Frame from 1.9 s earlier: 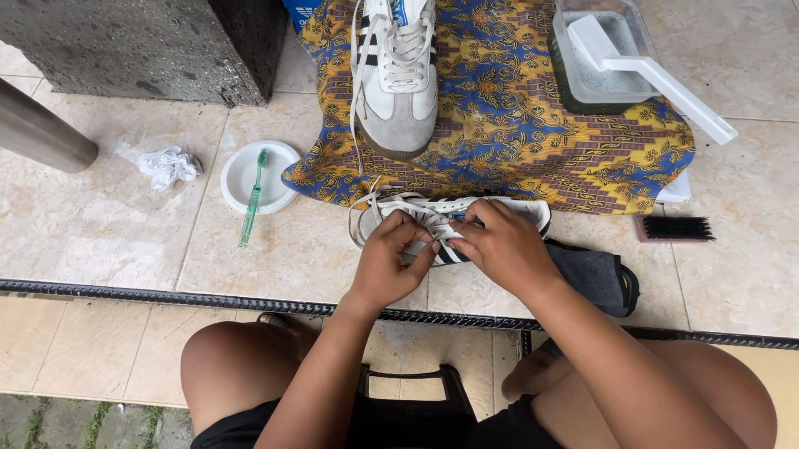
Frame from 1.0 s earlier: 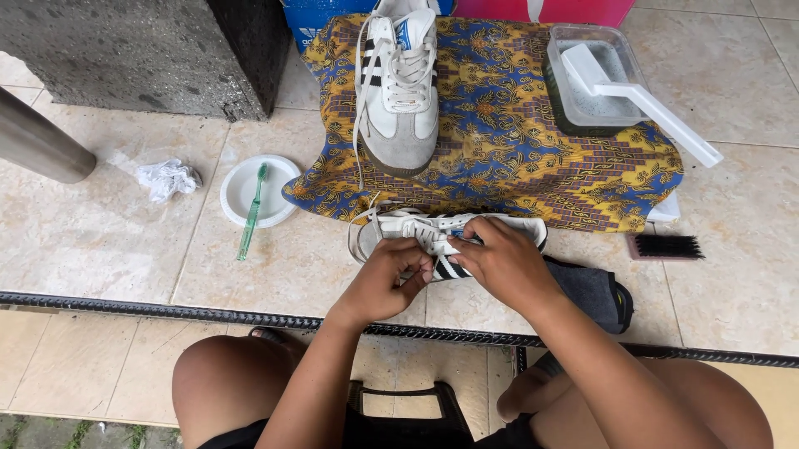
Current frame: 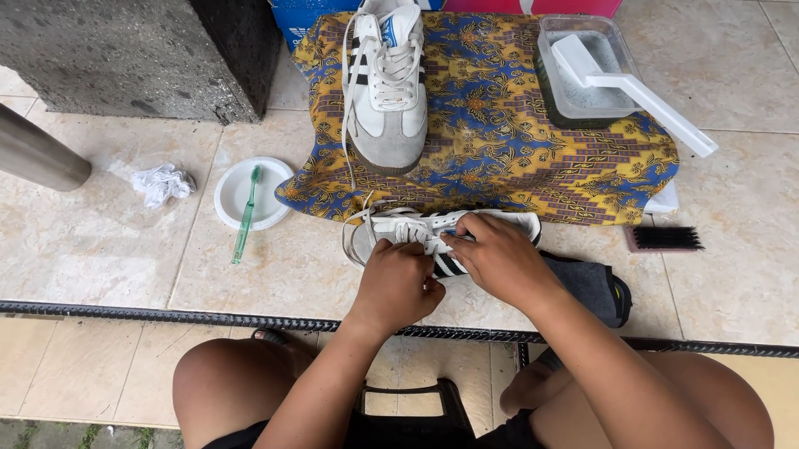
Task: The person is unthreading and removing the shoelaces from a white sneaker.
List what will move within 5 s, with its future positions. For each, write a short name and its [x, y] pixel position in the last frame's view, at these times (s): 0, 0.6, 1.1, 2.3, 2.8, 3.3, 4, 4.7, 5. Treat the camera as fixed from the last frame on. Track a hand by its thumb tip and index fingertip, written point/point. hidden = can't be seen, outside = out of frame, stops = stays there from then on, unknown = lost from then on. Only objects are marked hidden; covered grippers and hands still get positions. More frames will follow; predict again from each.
white shoelace: [402, 231] [401, 223] [402, 225] [411, 238] [416, 237] [403, 230] [418, 232] [406, 229] [414, 244]
left hand: [429, 282]/[425, 283] [427, 264]/[425, 265] [431, 261]/[420, 265] [430, 291]/[422, 302] [424, 252]/[409, 251] [431, 274]/[425, 276] [421, 250]/[423, 241] [431, 253]/[425, 254] [419, 304]/[413, 305]

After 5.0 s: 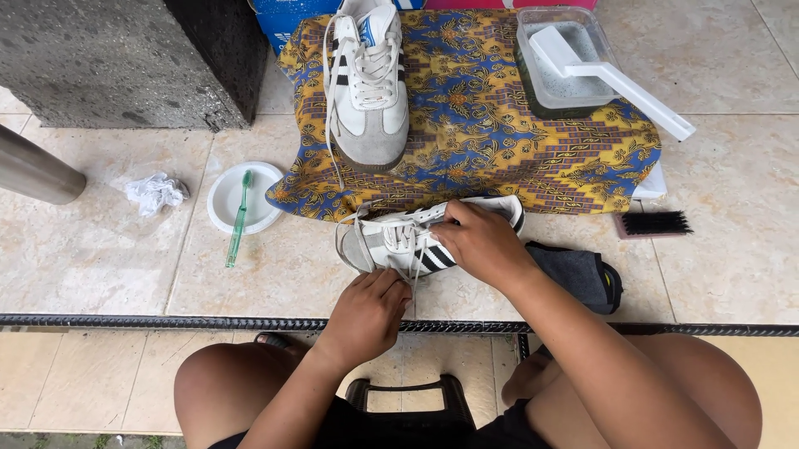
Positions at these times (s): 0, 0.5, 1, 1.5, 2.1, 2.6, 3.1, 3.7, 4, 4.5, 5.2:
white sneaker with black stripes: [431, 237] [431, 236] [430, 237] [430, 236] [430, 236] [427, 236] [425, 238] [426, 237] [428, 240] [449, 245] [448, 244]
white shoelace: [401, 239] [392, 223] [399, 237] [394, 228] [396, 230] [402, 231] [400, 248] [393, 241] [402, 245] [440, 283] [438, 280]
left hand: [408, 299]/[402, 300] [423, 247]/[414, 249] [413, 291]/[411, 287] [427, 256]/[415, 255] [413, 259]/[409, 256] [409, 246]/[407, 249] [381, 234]/[383, 220] [399, 257]/[394, 265] [397, 241]/[382, 225] [427, 249]/[414, 243] [405, 243]/[402, 242]

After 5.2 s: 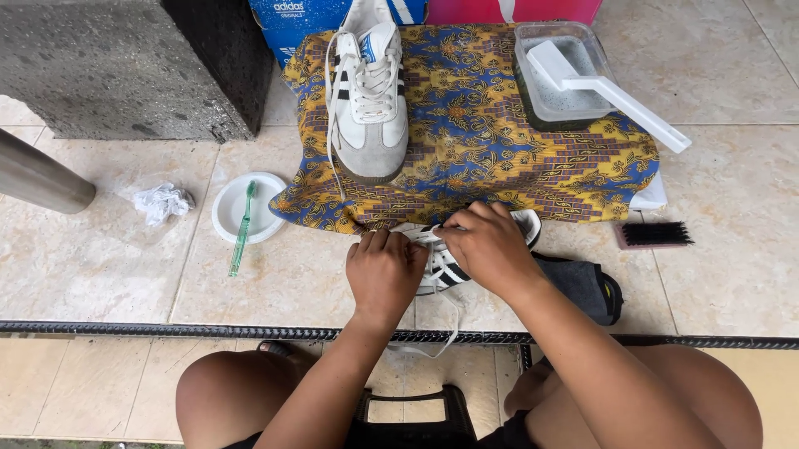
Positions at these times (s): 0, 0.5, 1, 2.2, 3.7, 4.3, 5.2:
white shoelace: [437, 289] [437, 291] [424, 272] [426, 282] [429, 271] [416, 250] [415, 250]
left hand: [405, 252]/[401, 251] [422, 239]/[418, 239] [396, 250]/[393, 241] [415, 235]/[416, 232] [416, 232]/[421, 229] [387, 225]/[389, 212] [385, 225]/[392, 208]

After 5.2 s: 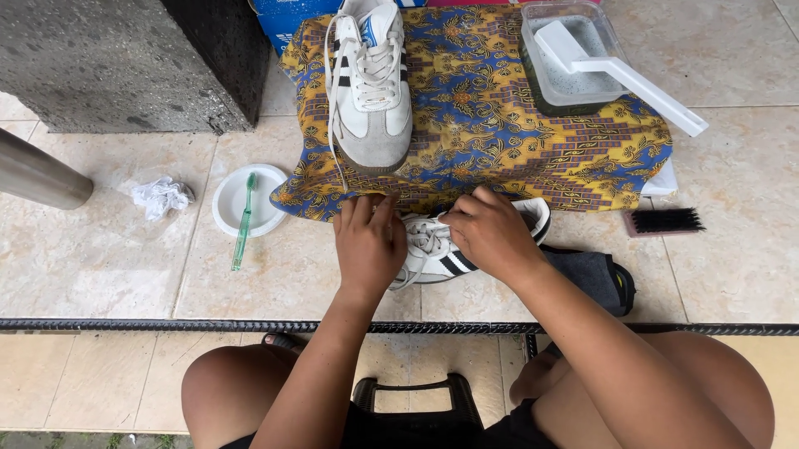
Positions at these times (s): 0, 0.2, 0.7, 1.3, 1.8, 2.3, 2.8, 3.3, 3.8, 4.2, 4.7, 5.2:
white shoelace: [421, 242] [433, 236] [397, 232] [426, 230] [419, 233] [394, 238] [372, 230] stops
left hand: [389, 216]/[396, 199] [422, 223]/[425, 221] [348, 210]/[346, 206] [416, 214]/[414, 217] [396, 220]/[395, 209] [368, 230]/[375, 220] [418, 255]/[426, 250] [433, 244]/[431, 245] [428, 243]/[424, 248] [436, 254]/[433, 246] [421, 249]/[419, 252] [432, 252]/[426, 255]
right hand: [454, 224]/[448, 223] [452, 226]/[448, 223] [451, 225]/[446, 224] [452, 225]/[447, 223] [454, 226]/[446, 223] [453, 227]/[443, 223] [449, 238]/[454, 232] [457, 244]/[459, 237] [454, 242]/[459, 237] [453, 243]/[455, 237] stops

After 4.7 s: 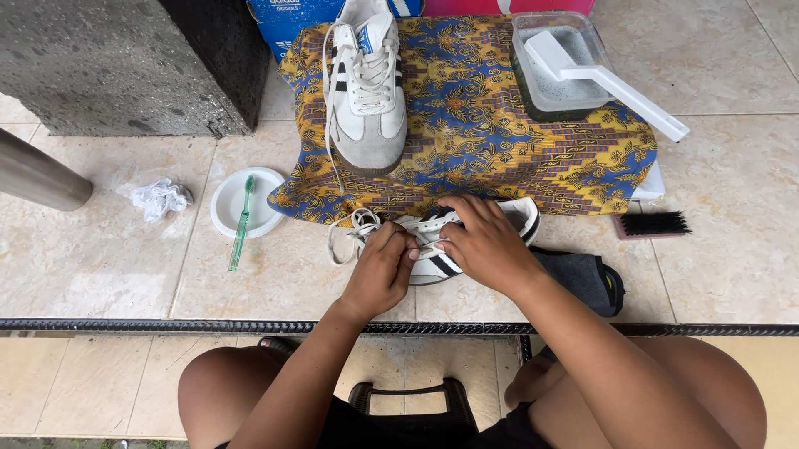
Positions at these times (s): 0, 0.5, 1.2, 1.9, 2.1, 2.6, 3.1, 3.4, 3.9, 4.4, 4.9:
left hand: [415, 248]/[414, 252] [426, 252]/[421, 255] [426, 259]/[421, 266] [429, 258]/[422, 259] [422, 288]/[406, 292] [430, 252]/[421, 255] [434, 272]/[417, 279] [433, 256]/[424, 261] [441, 274]/[423, 282] [436, 271]/[430, 275] [436, 260]/[421, 264]

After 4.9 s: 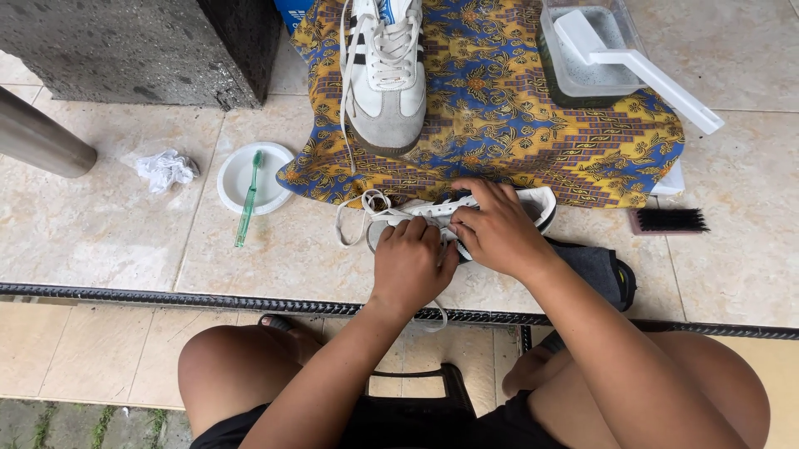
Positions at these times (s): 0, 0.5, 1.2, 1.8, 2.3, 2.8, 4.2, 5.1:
white shoelace: [387, 215] [417, 228] [416, 226] [394, 218] [386, 218] [402, 232] [423, 225] [428, 226]
left hand: [449, 245]/[434, 248] [458, 310]/[452, 309] [454, 286]/[448, 285] [444, 250]/[439, 251] [431, 250]/[429, 257] [407, 246]/[394, 256] [409, 225]/[405, 224] [416, 218]/[412, 209]
right hand: [456, 227]/[459, 224] [455, 223]/[460, 223] [455, 225]/[462, 224] [454, 229]/[465, 227] [451, 233]/[462, 233] [452, 230]/[455, 226] [447, 211]/[442, 209] [448, 213]/[442, 208]

